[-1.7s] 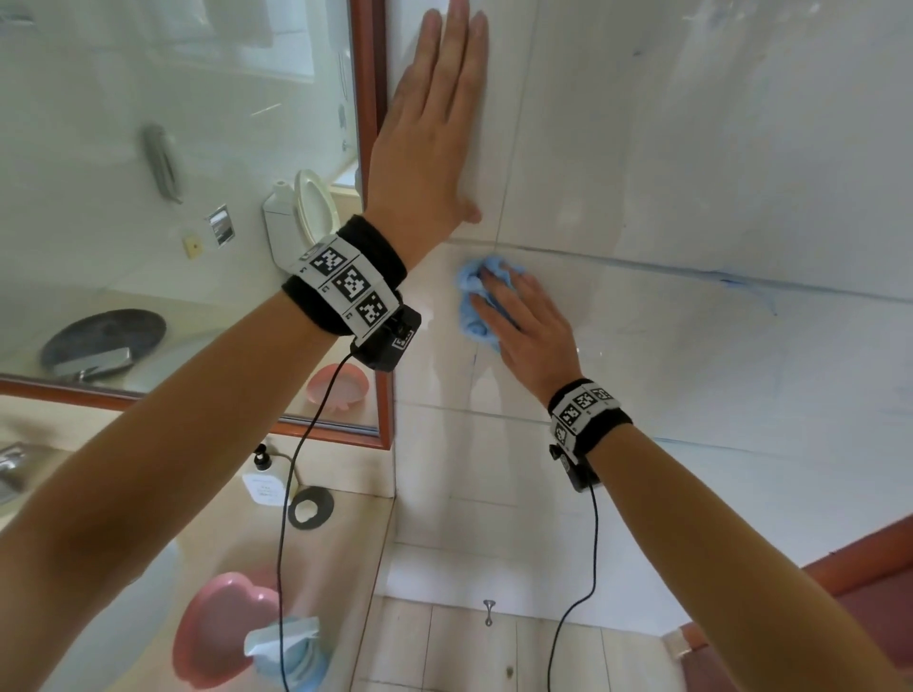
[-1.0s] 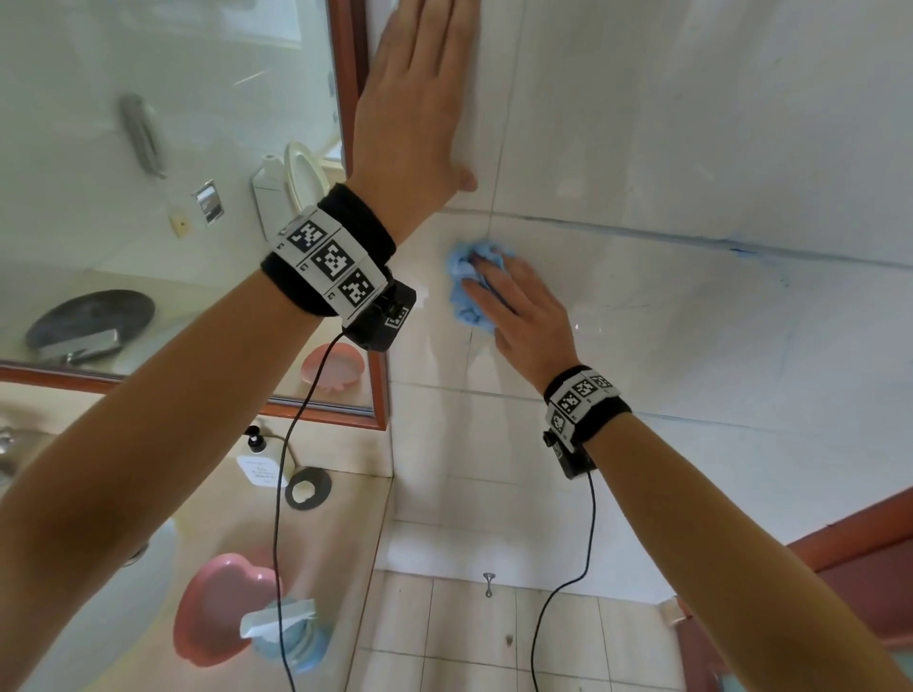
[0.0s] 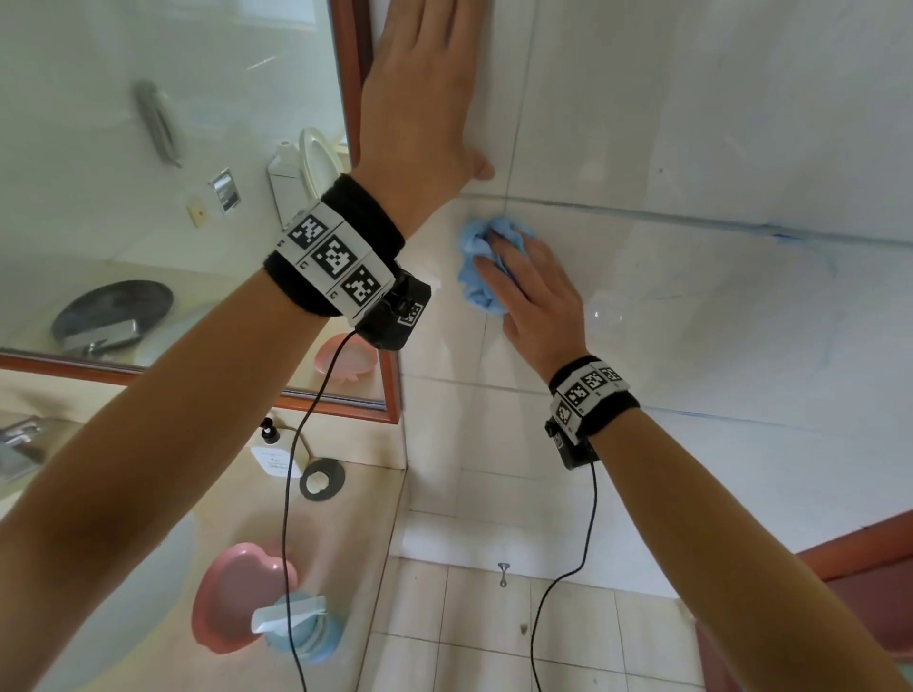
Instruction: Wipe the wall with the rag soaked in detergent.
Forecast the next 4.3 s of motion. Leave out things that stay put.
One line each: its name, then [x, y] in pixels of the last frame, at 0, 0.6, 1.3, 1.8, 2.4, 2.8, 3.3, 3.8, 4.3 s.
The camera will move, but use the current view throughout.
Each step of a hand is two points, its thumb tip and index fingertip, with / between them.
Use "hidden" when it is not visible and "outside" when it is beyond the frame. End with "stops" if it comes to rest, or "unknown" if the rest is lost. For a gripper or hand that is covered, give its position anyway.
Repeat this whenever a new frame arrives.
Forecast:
blue rag: [489, 260] [531, 211] [512, 258] [534, 229] outside outside outside outside outside
left hand: [489, 160]/[450, 15] [512, 166]/outside [500, 169]/outside [503, 181]/outside [574, 28]/outside outside outside outside outside
right hand: [515, 269]/[487, 253] [567, 230]/[527, 208] [543, 269]/[509, 260] [572, 236]/[530, 220] unknown

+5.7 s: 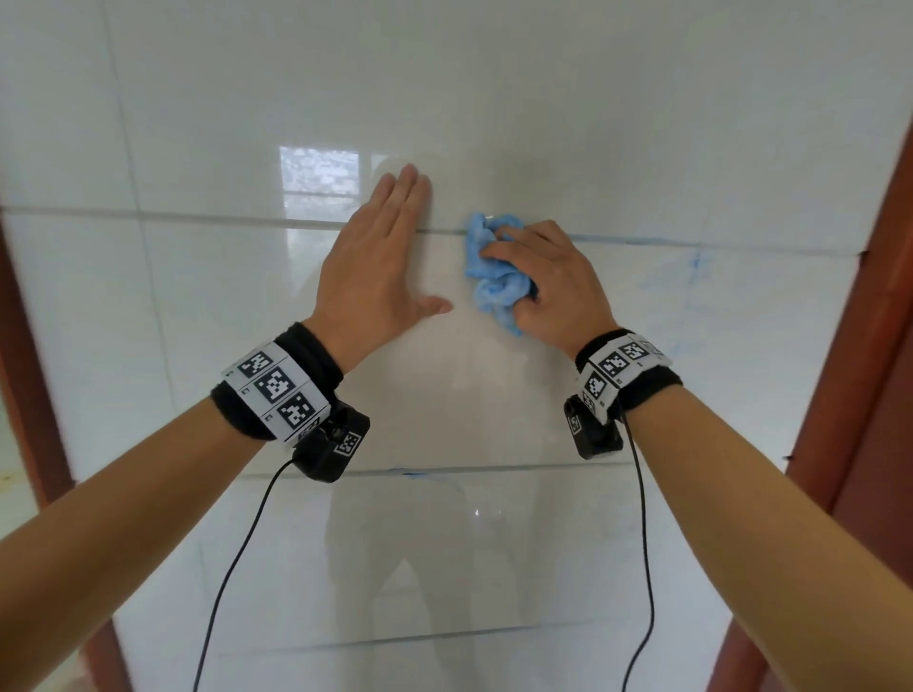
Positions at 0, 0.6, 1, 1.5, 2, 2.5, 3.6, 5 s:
blue rag: [496, 268] [689, 228] [695, 208] [681, 234] [458, 261] [383, 297] [547, 228] [742, 213]
left hand: [450, 309]/[412, 181] [606, 245]/[589, 171] [581, 243]/[590, 179] [478, 243]/[492, 168] [360, 250]/[379, 172] [323, 244]/[339, 168] [409, 273]/[446, 206] [596, 249]/[601, 201]
right hand: [509, 285]/[493, 254] [699, 246]/[687, 212] [703, 239]/[691, 203] [684, 257]/[675, 223] [474, 285]/[456, 261] [425, 301]/[381, 283] [551, 248]/[542, 219] [743, 240]/[732, 205]

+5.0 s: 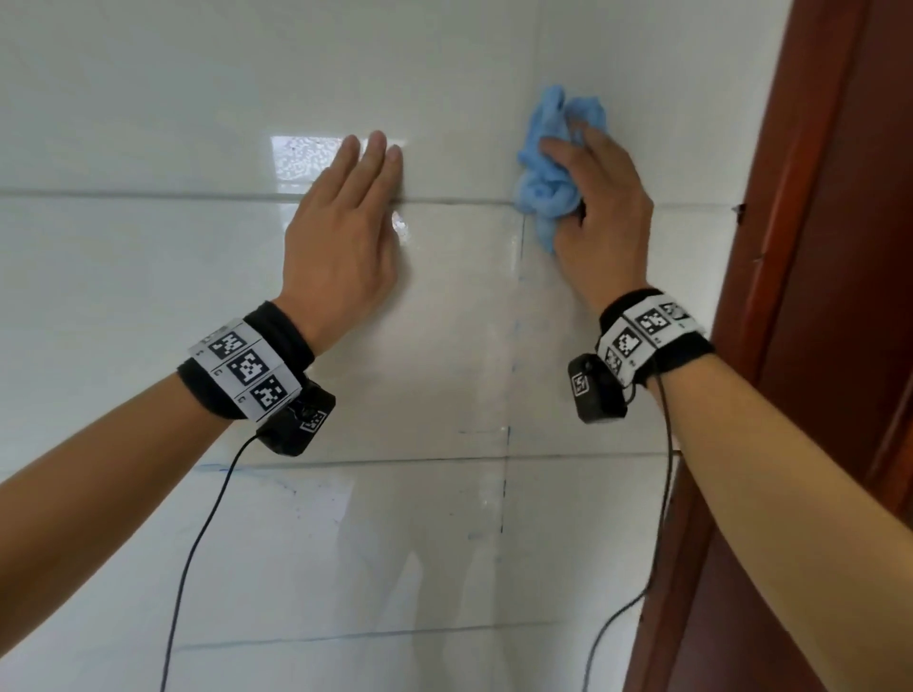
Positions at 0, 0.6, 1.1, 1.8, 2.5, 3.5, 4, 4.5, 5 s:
blue rag: [555, 161] [555, 221] [508, 387] [507, 287] [501, 274] [477, 501] [563, 419] [527, 378] [513, 268]
left hand: [376, 210]/[385, 154] [368, 214]/[384, 155] [411, 289]/[439, 221] [410, 290]/[442, 224] [403, 294]/[445, 229] [408, 334]/[447, 271] [414, 346]/[453, 285] [368, 343]/[401, 274] [266, 321]/[263, 240]
right hand: [560, 195]/[543, 152] [567, 247]/[542, 210] [541, 391]/[500, 379] [525, 303]/[500, 278] [524, 296]/[489, 269] [495, 502]/[473, 492] [554, 449]/[561, 409] [519, 404]/[528, 370] [508, 299]/[508, 259]

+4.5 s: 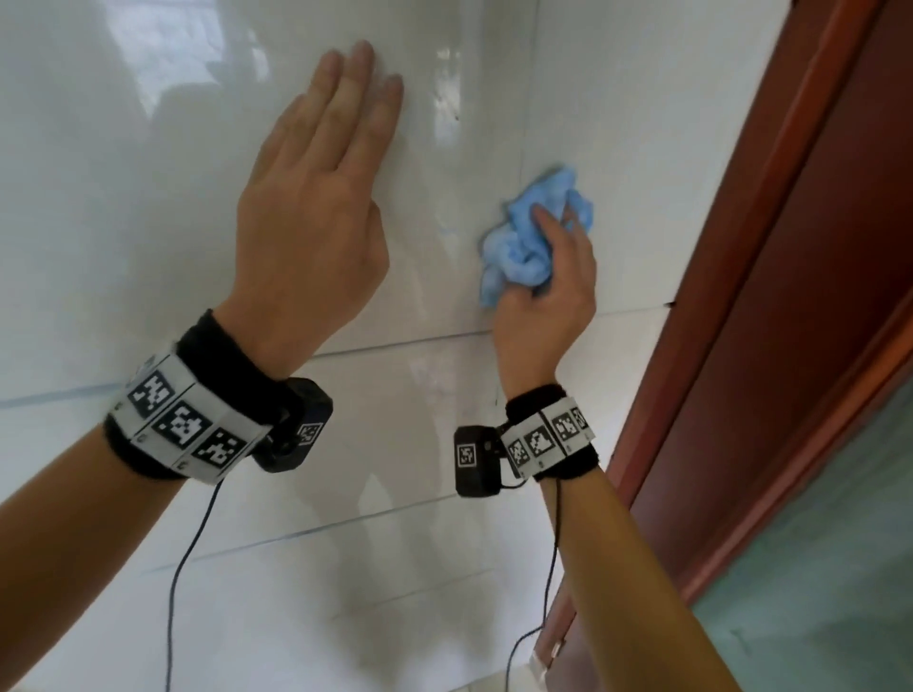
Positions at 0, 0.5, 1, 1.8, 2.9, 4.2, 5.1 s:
blue rag: [531, 233] [522, 70] [504, 33] [106, 2] outside [270, 392] [49, 443]
left hand: [337, 189]/[373, 71] [166, 160]/outside [127, 170]/[94, 6] outside outside outside outside
right hand: [521, 266]/[532, 221] [514, 121]/[517, 54] [511, 99]/[504, 4] [140, 95]/outside outside [312, 403]/[253, 383] [108, 450]/[37, 430]

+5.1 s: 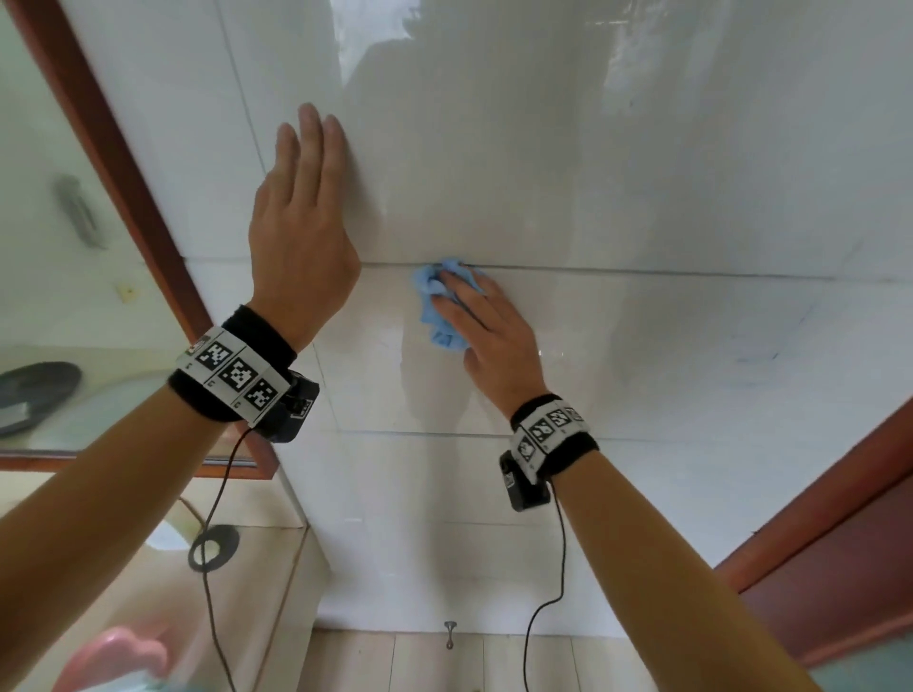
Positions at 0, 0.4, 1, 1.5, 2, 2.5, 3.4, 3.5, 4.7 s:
blue rag: [447, 301] [514, 143] [323, 372] [320, 264] [317, 420] [401, 224] [294, 424] [309, 424] [456, 381]
left hand: [311, 221]/[318, 122] [256, 259]/[235, 159] [218, 291]/[240, 194] [213, 331]/[218, 237] [229, 350]/[235, 257] [324, 318]/[271, 225] [305, 349]/[272, 240] [304, 349]/[273, 243] [370, 220]/[401, 125]
right hand: [480, 317]/[443, 289] [501, 177]/[505, 128] [339, 372]/[320, 375] [349, 278]/[316, 264] [329, 424]/[323, 425] [438, 247]/[395, 219] [315, 428]/[298, 430] [324, 437]/[314, 439] [466, 390]/[456, 383]

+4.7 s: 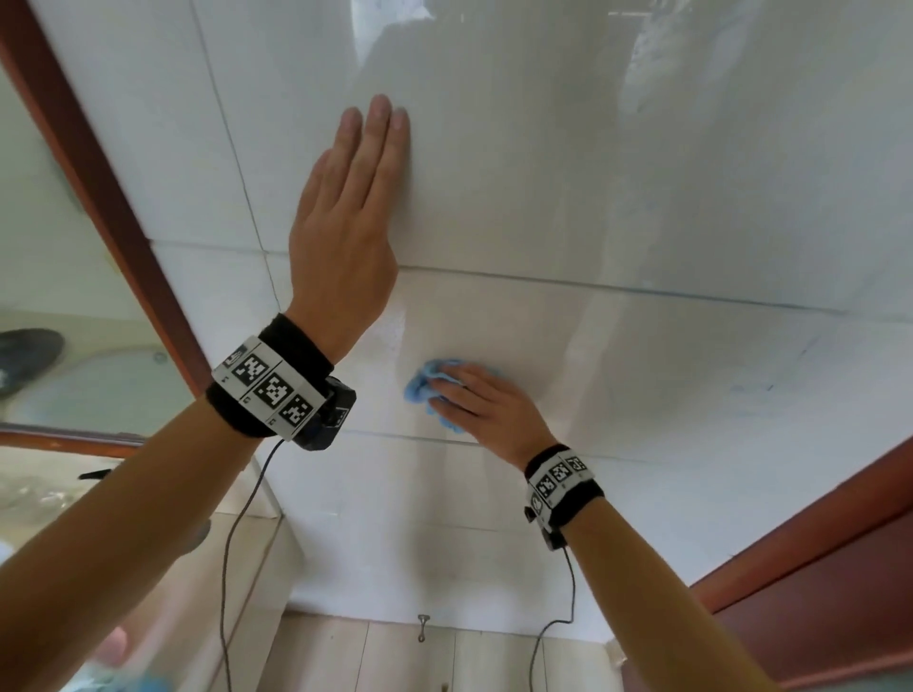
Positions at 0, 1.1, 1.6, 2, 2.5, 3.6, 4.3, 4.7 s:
blue rag: [437, 388] outside [622, 298] [811, 249] outside [635, 312] [635, 325] outside
left hand: [348, 215]/[385, 114] [473, 132]/outside [533, 187]/[590, 65] [625, 211]/[703, 90] [708, 233]/[709, 51] [605, 273]/[656, 64] [603, 280]/[657, 71] [715, 241]/[832, 3]
right hand: [446, 398]/[436, 391] [743, 56]/outside [634, 306]/[621, 289] [778, 274]/[797, 236] outside [668, 313]/[632, 305] [662, 331]/[622, 320] outside

